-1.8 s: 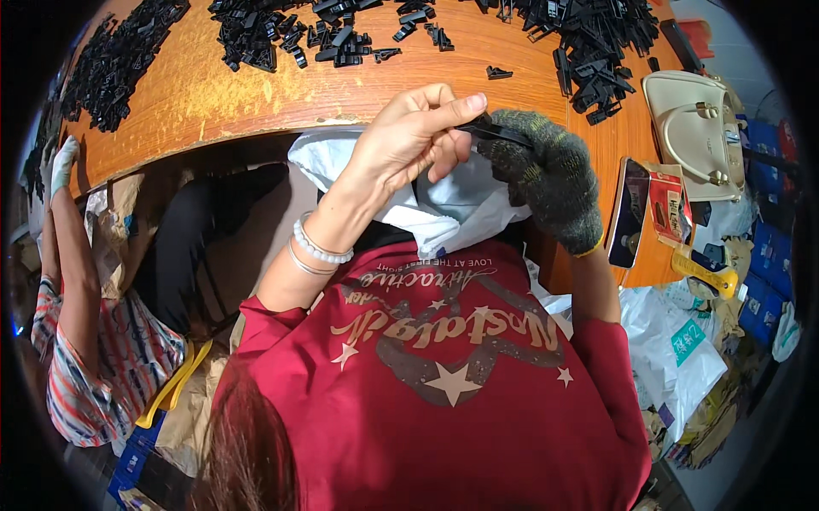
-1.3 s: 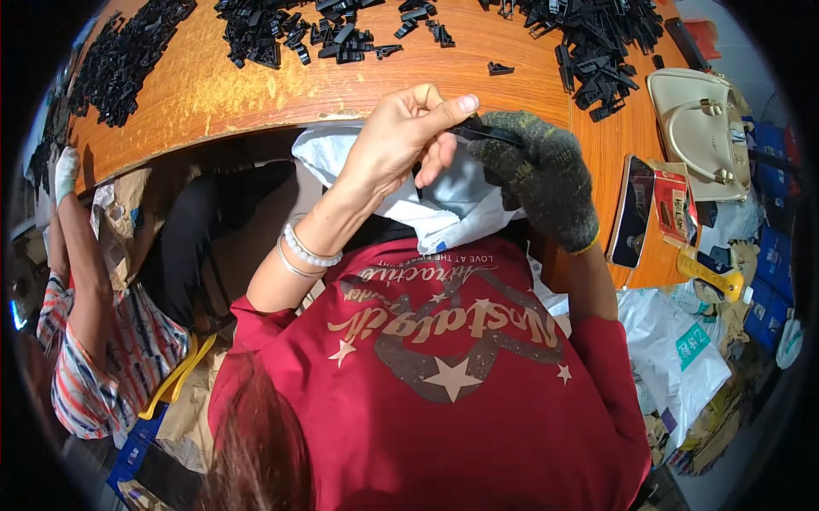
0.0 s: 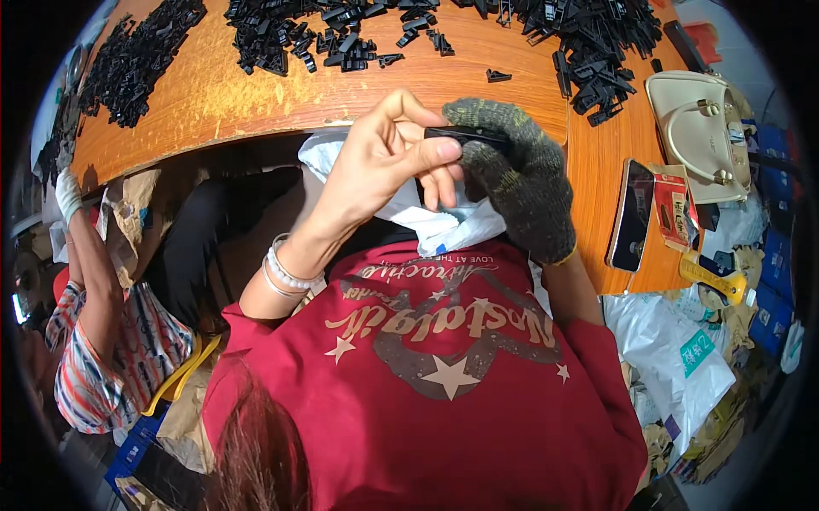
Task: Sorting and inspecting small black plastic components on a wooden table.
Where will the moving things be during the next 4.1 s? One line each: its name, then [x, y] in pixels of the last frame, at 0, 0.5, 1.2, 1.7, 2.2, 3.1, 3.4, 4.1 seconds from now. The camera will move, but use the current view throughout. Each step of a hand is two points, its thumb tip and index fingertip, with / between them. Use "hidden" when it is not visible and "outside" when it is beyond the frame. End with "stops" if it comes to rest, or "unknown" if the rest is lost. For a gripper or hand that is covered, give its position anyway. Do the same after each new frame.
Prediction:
long black plastic clip body: [468, 134] [458, 128] [445, 141] [463, 145] [440, 122] [470, 112] [475, 132] [475, 129]
small black plastic clip lever: [440, 133] [435, 124] [433, 120] [424, 106] [414, 91] [420, 90] [423, 130] [443, 124]
left hand: [451, 144]/[441, 129] [446, 140]/[423, 121] [425, 95]/[401, 128] [424, 133]/[415, 140] [408, 91]/[409, 123] [410, 99]/[413, 111] [400, 96]/[407, 114] [424, 104]/[406, 128]
right hand: [464, 156]/[455, 121] [460, 138]/[455, 98] [425, 162]/[425, 100] [450, 161]/[452, 96] [459, 136]/[450, 93] [464, 139]/[466, 105] [477, 146]/[464, 108] [479, 142]/[470, 110]

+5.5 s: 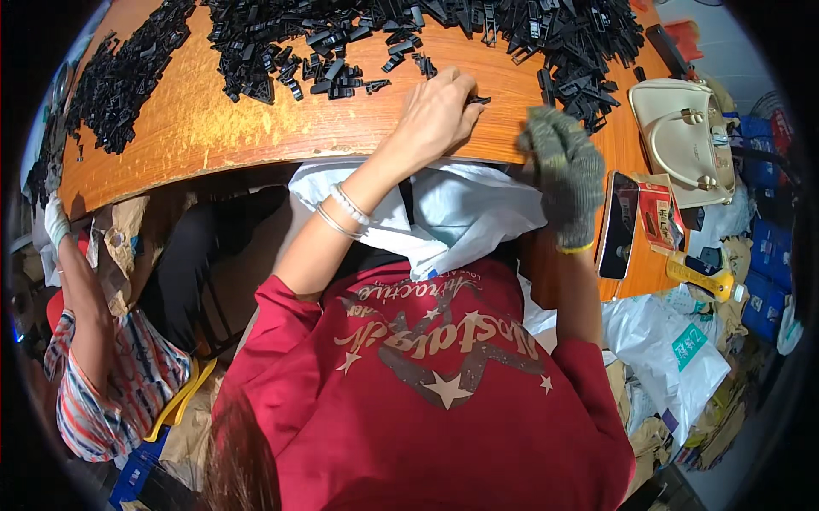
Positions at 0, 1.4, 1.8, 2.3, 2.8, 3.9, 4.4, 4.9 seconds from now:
left hand: [481, 108]/[469, 94] [465, 129]/[472, 115] [481, 136]/[495, 119] [488, 176]/[504, 158] [496, 157]/[518, 137] [482, 150]/[486, 138] [440, 130]/[443, 117] [368, 126]/[374, 114]
right hand: [537, 134]/[536, 120] [583, 53]/[595, 48] [529, 28]/[539, 17] [617, 10]/[628, 10] outside [591, 37]/[602, 25] [546, 77]/[537, 62] [464, 144]/[456, 121]

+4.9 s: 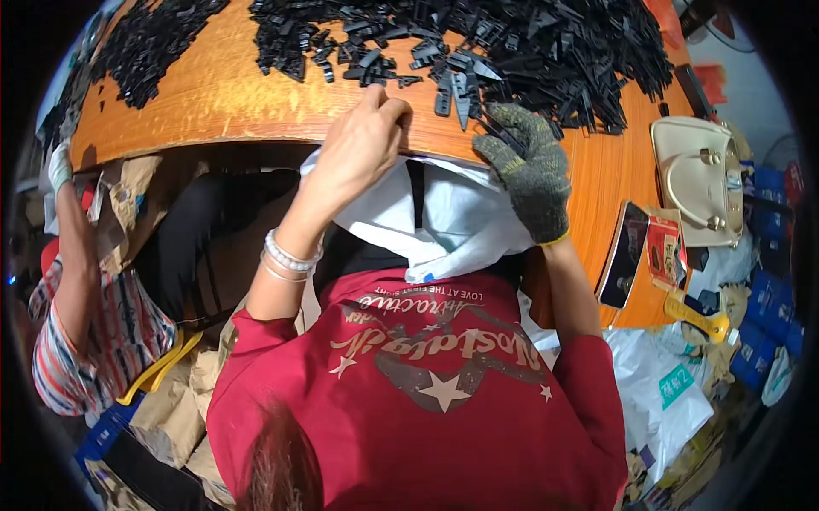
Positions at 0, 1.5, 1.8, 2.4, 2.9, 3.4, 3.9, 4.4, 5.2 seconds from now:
small black plastic clip lever: hidden hidden [462, 142] [471, 175] hidden hidden hidden hidden hidden
long black plastic clip body: [502, 133] hidden hidden [498, 178] hidden hidden hidden hidden hidden
long black plastic clip body: hidden hidden hidden [444, 93] [444, 93] [452, 89] [465, 116] [478, 145] [465, 141]
small black plastic clip lever: [408, 80] [408, 80] [408, 80] [408, 80] [408, 80] [408, 80] [408, 80] [422, 103] [442, 138]
left hand: [394, 120]/[402, 110] [455, 158]/[457, 140] [456, 153]/[454, 140] [460, 152]/[462, 158] [462, 138]/[434, 132] [461, 107]/[435, 93] [449, 143]/[451, 125] [411, 92]/[404, 85] [436, 148]/[435, 134]
right hand: [486, 152]/[481, 128] [471, 167]/[465, 150] [472, 153]/[480, 139] [499, 192]/[487, 168] [483, 210]/[473, 186] [471, 202]/[459, 182] [476, 163]/[464, 139] [465, 160]/[472, 131] [475, 157]/[477, 138]

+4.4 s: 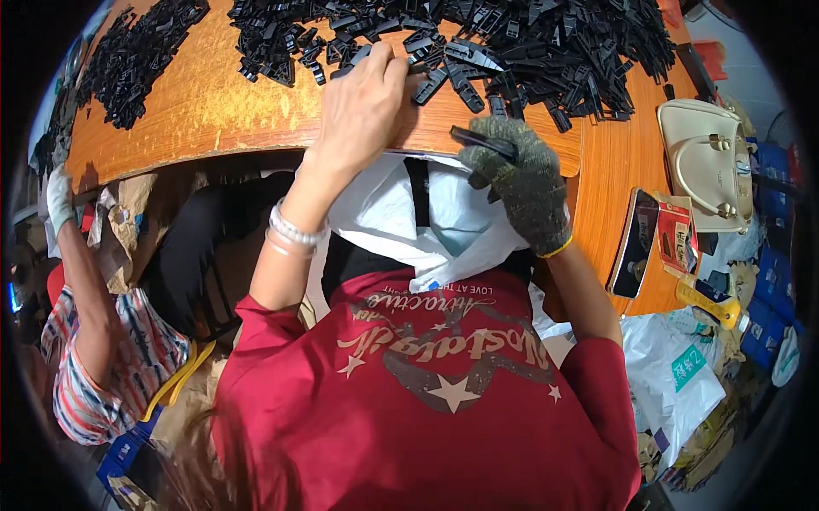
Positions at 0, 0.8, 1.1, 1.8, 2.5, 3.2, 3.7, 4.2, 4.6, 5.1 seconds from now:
long black plastic clip body: [484, 142] [470, 138] [457, 140] [475, 157] [465, 192] hidden hidden hidden hidden hidden
small black plastic clip lever: [421, 99] [444, 135] [439, 135] [446, 151] hidden hidden hidden hidden hidden hidden
long black plastic clip body: [430, 87] [430, 87] [430, 87] [430, 87] [430, 87] [490, 151] [482, 122] [467, 124] [471, 131] [478, 139]
small black plastic clip lever: hidden hidden hidden hidden hidden hidden [404, 96] [439, 122] [437, 127] [434, 134]
left hand: [408, 87]/[400, 80] [438, 144]/[436, 130] [437, 148]/[437, 134] [437, 148]/[447, 143] [439, 108]/[411, 94] [463, 183]/[453, 162] [405, 99]/[392, 88] [437, 128]/[428, 115] [431, 135]/[426, 120] [451, 136]/[450, 120]
right hand: [471, 157]/[475, 125] [481, 153]/[482, 132] [466, 159]/[463, 141] [477, 176]/[478, 146] [484, 205]/[476, 182] [477, 161]/[463, 137] [492, 156]/[475, 130] [473, 138]/[472, 112] [456, 136]/[463, 119] [460, 142]/[478, 128]

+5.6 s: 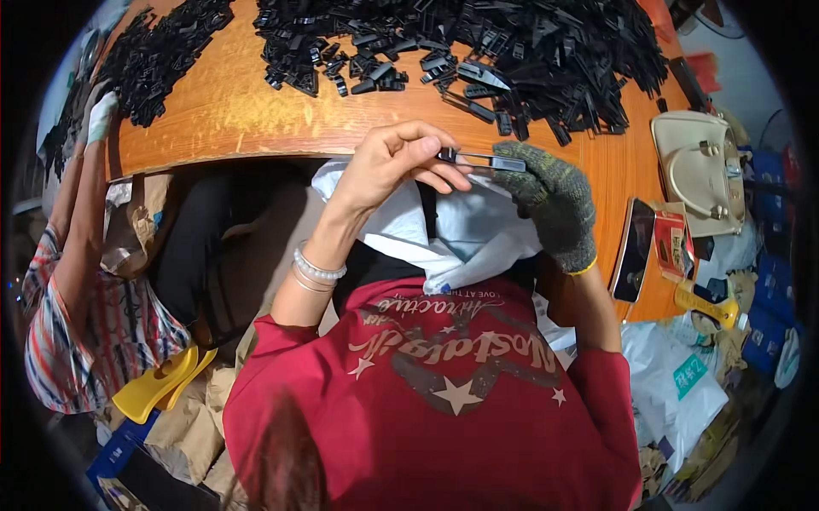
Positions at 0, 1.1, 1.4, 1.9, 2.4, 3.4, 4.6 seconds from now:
long black plastic clip body: [468, 106] [478, 149] [496, 146] [488, 137] hidden hidden hidden
small black plastic clip lever: hidden hidden [455, 105] [472, 138] hidden hidden hidden
left hand: [439, 139]/[453, 144] [461, 117]/[457, 106] [455, 116]/[441, 108] [469, 138]/[461, 131] [463, 146]/[464, 135] [490, 169]/[474, 168] [441, 85]/[428, 76]
right hand: [513, 185]/[499, 156] [497, 175]/[486, 155] [504, 169]/[499, 151] [496, 147]/[498, 126] [472, 155]/[493, 142] [495, 196]/[488, 166] [533, 168]/[519, 142]

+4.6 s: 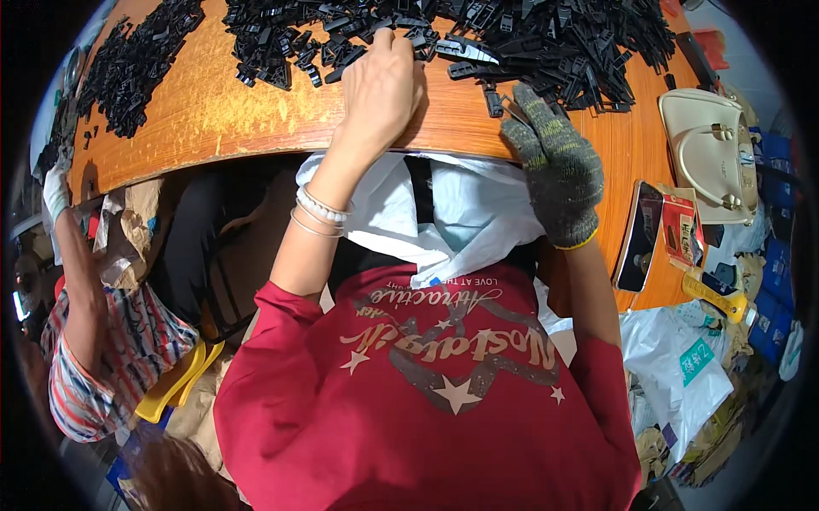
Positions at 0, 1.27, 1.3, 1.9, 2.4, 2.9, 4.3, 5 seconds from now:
long black plastic clip body: [516, 111] [504, 138] [504, 139] [489, 137] hidden hidden hidden hidden
long black plastic clip body: [493, 101] [493, 101] [493, 101] [493, 101] [493, 101] [493, 101] [493, 101] [513, 119]
left hand: [422, 62]/[408, 54] [468, 136]/[470, 122] [467, 136]/[469, 122] [467, 140]/[478, 124] [472, 144]/[476, 128] [466, 135]/[467, 119] [486, 132]/[458, 128] [442, 91]/[440, 82]
right hand: [527, 148]/[511, 121] [513, 155]/[511, 127] [512, 155]/[510, 127] [503, 144]/[502, 126] [509, 171]/[498, 139] [487, 149]/[498, 130] [491, 209]/[486, 175] [505, 156]/[492, 128]

